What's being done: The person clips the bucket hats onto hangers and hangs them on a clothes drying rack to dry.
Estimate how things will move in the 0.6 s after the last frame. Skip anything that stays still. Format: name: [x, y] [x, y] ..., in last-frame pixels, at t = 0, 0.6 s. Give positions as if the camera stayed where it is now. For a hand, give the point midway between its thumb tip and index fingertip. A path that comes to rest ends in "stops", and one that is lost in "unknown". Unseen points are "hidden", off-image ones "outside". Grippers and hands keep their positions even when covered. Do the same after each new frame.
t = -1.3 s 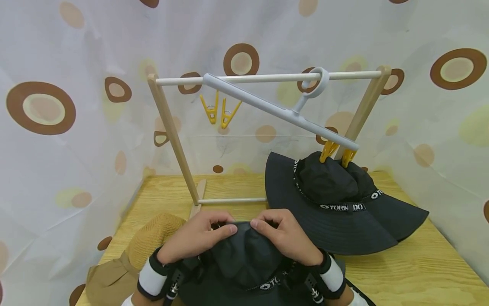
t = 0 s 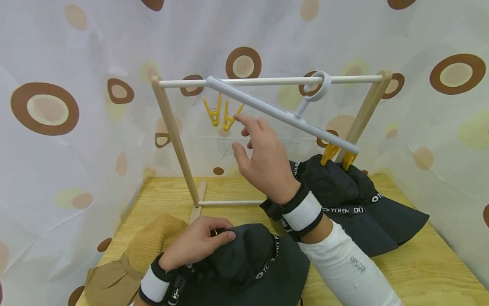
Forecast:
right hand: [241, 131] [233, 124]

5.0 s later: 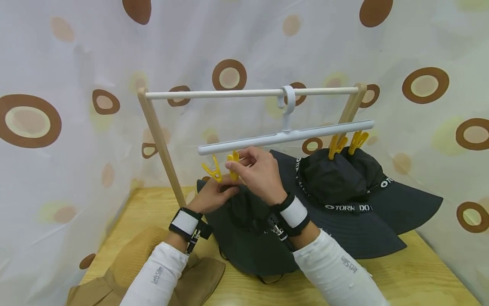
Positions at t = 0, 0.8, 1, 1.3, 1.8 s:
left hand: [248, 185] [240, 179] [239, 177] [239, 174] [237, 171]

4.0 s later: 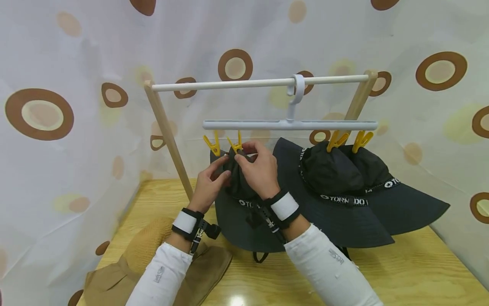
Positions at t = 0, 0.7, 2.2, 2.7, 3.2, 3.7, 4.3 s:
dark gray bucket hat with lettered band: [243, 204] [240, 194] stops
tan hat with woven crown: [145, 259] [145, 259] [145, 259] [153, 250] stops
left hand: [235, 163] [178, 175] [161, 207] [164, 214] [165, 217] [165, 218] [154, 223]
right hand: [245, 149] [226, 154] [168, 230] [179, 229] [179, 233] [179, 235] [178, 219]

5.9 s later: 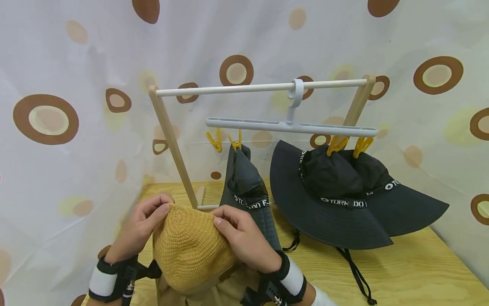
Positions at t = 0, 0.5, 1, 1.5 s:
tan hat with woven crown: [195, 263] [191, 268] [190, 270] [186, 273]
left hand: [181, 206] [171, 216] [163, 221] [161, 229]
right hand: [217, 217] [213, 226] [219, 160] [212, 147]

